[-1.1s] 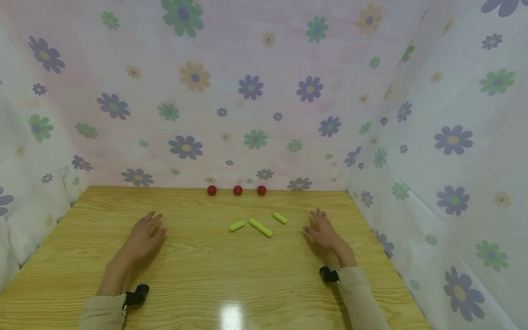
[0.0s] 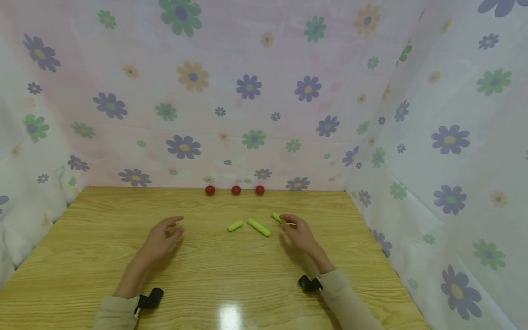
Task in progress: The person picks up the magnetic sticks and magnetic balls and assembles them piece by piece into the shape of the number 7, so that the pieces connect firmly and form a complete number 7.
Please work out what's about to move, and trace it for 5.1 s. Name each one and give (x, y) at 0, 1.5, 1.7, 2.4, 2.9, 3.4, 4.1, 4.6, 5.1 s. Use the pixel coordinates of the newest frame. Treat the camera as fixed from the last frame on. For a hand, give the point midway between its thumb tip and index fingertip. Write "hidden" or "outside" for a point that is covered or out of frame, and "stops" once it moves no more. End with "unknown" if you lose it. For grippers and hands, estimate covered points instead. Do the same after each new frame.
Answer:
red magnetic ball: (210, 191) (210, 191) (210, 191) (210, 191) (210, 191) (210, 191) (209, 191) (207, 199) (210, 206)
left hand: (187, 223) (203, 219) (204, 218) (210, 208) (207, 196) (209, 188) (215, 191) (211, 198) (216, 205)
right hand: (285, 221) (250, 228) (250, 227) (240, 224) (238, 225) (237, 229) (236, 230) (237, 224) (237, 221)

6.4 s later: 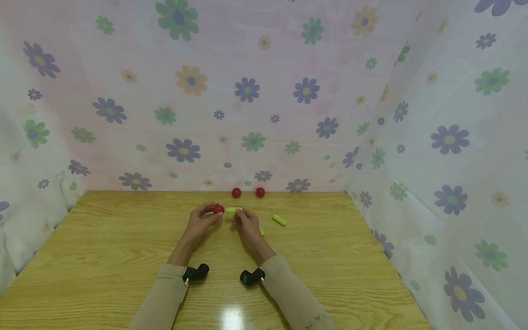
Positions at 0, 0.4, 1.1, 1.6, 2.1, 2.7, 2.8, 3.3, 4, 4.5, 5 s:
right hand: (241, 211) (238, 210) (237, 211) (237, 212) (243, 216) (252, 214) (253, 214) (263, 205) (267, 193) (264, 190) (262, 194)

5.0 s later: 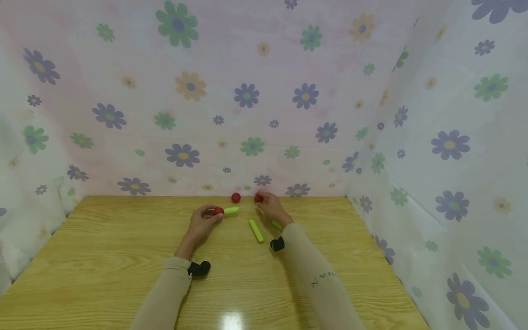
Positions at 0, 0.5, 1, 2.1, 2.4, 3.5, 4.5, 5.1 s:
red magnetic ball: (259, 198) (260, 206) (258, 210) (252, 221) (251, 221) (248, 214) stops
right hand: (262, 199) (260, 206) (258, 211) (252, 223) (252, 223) (250, 213) stops

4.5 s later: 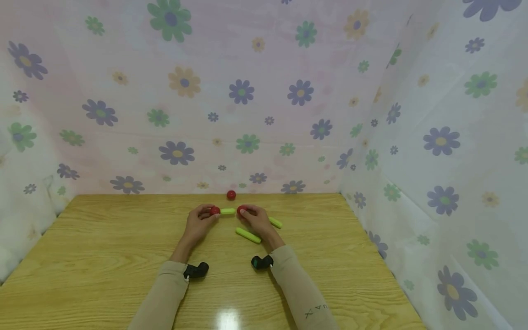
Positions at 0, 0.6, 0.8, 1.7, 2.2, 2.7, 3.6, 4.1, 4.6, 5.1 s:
long green magnetic stick: (248, 236) (248, 236) (248, 236) (248, 236) (248, 236) (248, 236) (248, 236) (249, 244) (249, 249) (247, 251)
right hand: (245, 210) (245, 209) (245, 209) (247, 211) (248, 213) (249, 213) (252, 222) (248, 232) (250, 246) (249, 248)

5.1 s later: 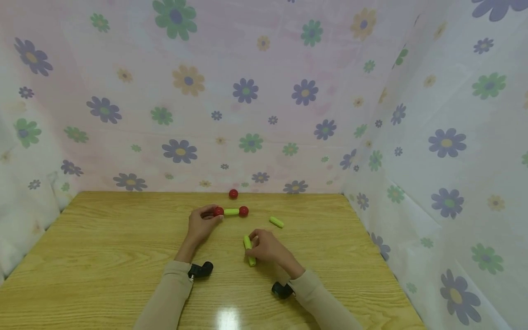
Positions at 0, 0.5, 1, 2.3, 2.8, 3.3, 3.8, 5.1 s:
long green magnetic stick: (249, 250) (242, 248) (241, 241) (240, 230) (239, 230) (239, 229) (240, 227) (241, 225)
right hand: (251, 247) (247, 243) (245, 238) (244, 226) stops

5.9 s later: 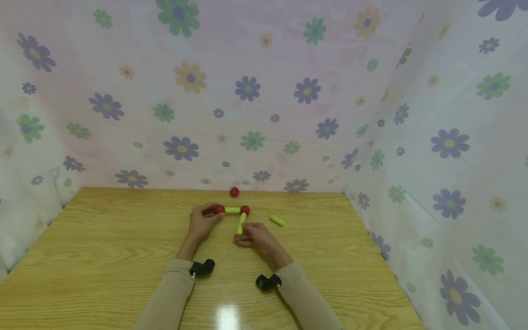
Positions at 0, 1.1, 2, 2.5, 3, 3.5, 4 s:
right hand: (244, 229) (250, 234) (281, 212) (283, 216) (282, 222) (281, 225) (276, 231)

